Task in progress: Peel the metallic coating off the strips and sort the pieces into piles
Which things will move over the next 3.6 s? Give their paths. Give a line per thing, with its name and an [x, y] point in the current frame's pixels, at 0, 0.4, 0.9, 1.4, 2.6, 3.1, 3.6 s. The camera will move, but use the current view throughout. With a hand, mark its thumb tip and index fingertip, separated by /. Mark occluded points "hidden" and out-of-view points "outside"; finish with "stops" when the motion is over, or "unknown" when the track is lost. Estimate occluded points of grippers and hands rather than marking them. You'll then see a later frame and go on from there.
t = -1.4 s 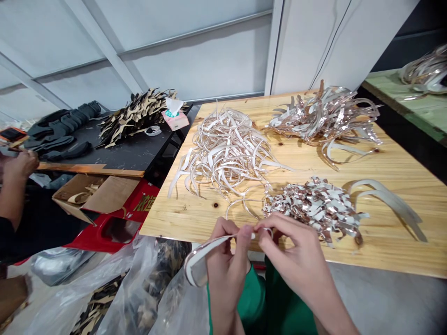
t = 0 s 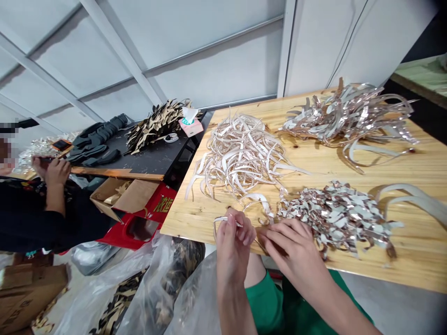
white strip with metallic coating: [226, 220] [231, 216] [238, 209] [227, 219] [227, 217] [230, 214] [228, 202]
left hand: [232, 212]/[242, 229] [236, 207]/[244, 220] [257, 202]/[268, 209] [246, 210]/[255, 224] [250, 214]/[252, 224] [245, 205]/[251, 211] [254, 196]/[252, 204]
right hand: [266, 237]/[259, 234] [277, 228]/[272, 213] [267, 225]/[264, 218] [264, 219]/[255, 212] [354, 220]/[348, 216] [286, 184]/[279, 190] [263, 194]/[264, 199]

